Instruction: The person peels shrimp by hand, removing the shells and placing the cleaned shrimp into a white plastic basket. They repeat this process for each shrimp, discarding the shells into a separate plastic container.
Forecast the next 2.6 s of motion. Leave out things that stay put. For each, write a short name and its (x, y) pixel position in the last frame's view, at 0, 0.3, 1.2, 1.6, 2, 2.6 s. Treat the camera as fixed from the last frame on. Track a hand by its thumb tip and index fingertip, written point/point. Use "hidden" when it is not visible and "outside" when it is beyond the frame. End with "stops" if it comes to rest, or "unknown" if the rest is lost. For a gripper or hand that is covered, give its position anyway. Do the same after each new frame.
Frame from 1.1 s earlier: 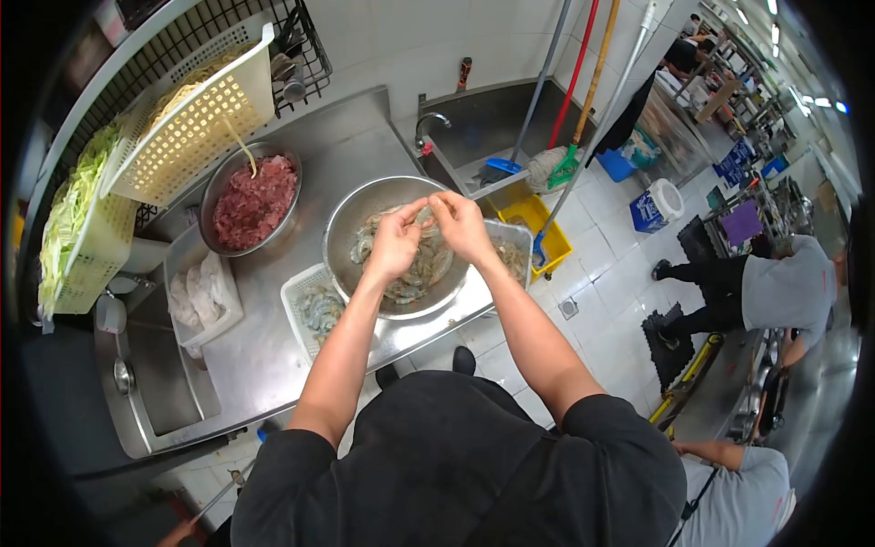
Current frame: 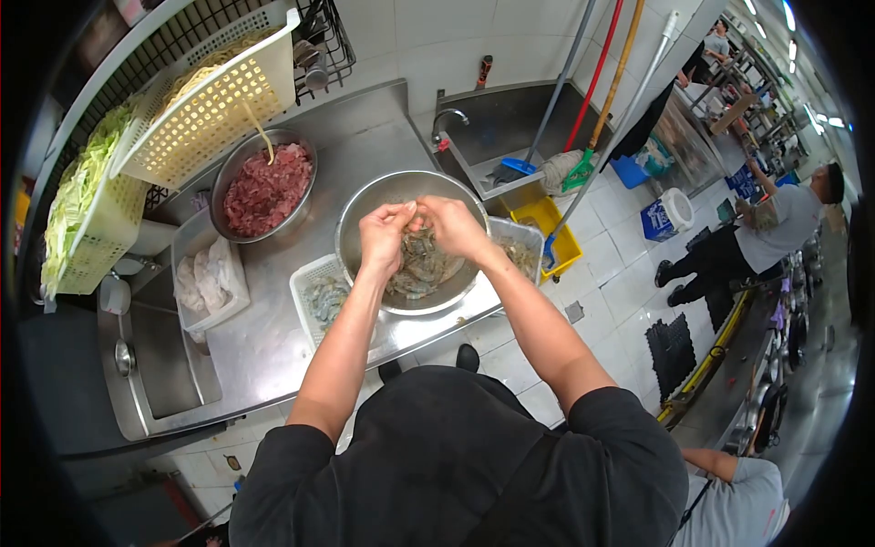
raw grey shrimp: (416, 216) (418, 217) (413, 218) (417, 223) (416, 233) (422, 232)
left hand: (412, 208)/(414, 203) (416, 208)/(415, 203) (411, 208)/(410, 211) (409, 216)/(411, 220) (417, 224)/(419, 226) (415, 221)/(417, 215)
right hand: (426, 208)/(419, 206) (432, 211)/(419, 207) (419, 224)/(427, 216) (426, 223)/(428, 221) (427, 226)/(428, 224) (427, 233)/(426, 228)

